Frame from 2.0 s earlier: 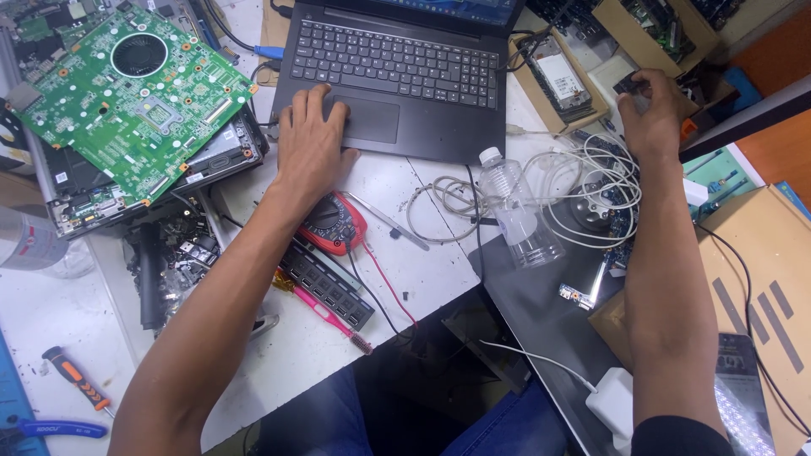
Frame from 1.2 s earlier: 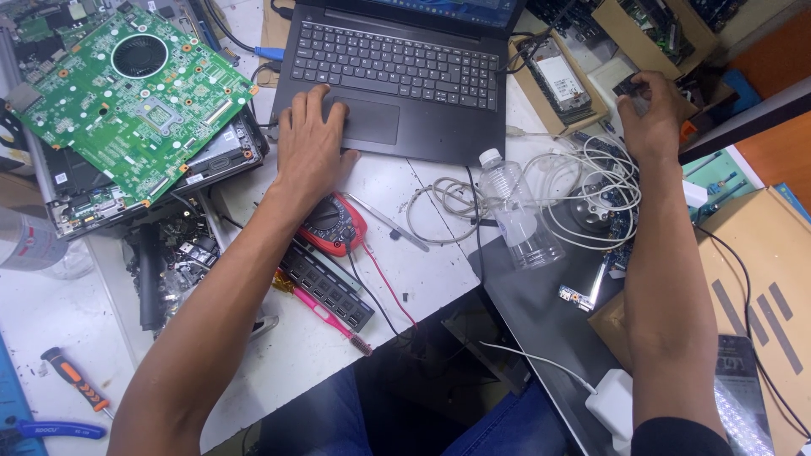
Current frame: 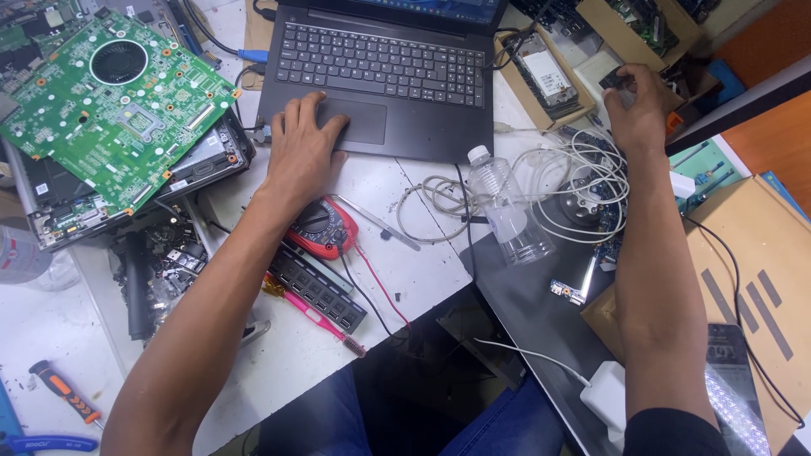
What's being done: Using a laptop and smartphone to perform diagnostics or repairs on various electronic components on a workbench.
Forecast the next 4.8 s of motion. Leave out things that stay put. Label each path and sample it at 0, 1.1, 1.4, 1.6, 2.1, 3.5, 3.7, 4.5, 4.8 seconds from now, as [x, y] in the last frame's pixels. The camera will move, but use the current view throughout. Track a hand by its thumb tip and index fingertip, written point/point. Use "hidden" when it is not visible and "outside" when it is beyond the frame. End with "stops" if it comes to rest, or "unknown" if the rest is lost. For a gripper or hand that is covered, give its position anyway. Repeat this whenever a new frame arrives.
left hand: [340, 152]/[343, 119] [341, 156]/[321, 134] [344, 156]/[310, 126] [342, 156]/[316, 125] [342, 155]/[340, 122] [330, 143]/[368, 110] [323, 148]/[343, 121] [327, 154]/[352, 123] [341, 147]/[371, 137]

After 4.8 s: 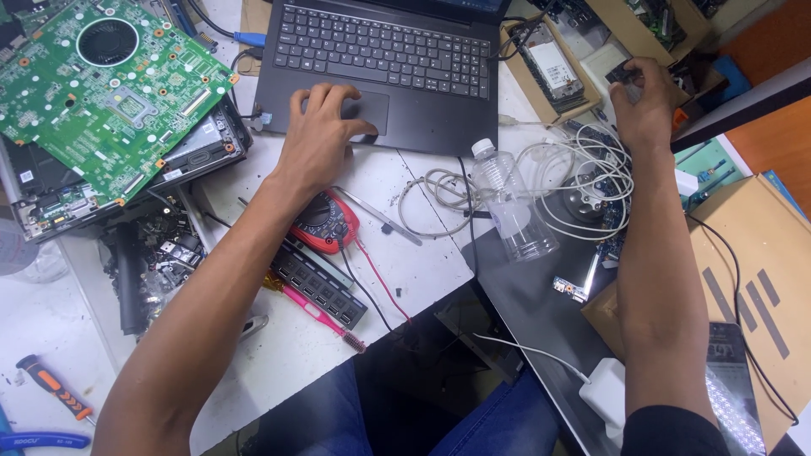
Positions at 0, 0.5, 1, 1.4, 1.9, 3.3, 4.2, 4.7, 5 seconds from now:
left hand: [342, 138]/[374, 128] [332, 132]/[370, 117] [337, 139]/[369, 118] [344, 140]/[366, 132] [350, 140]/[358, 119] [348, 136]/[362, 118] [347, 146]/[346, 103] stops

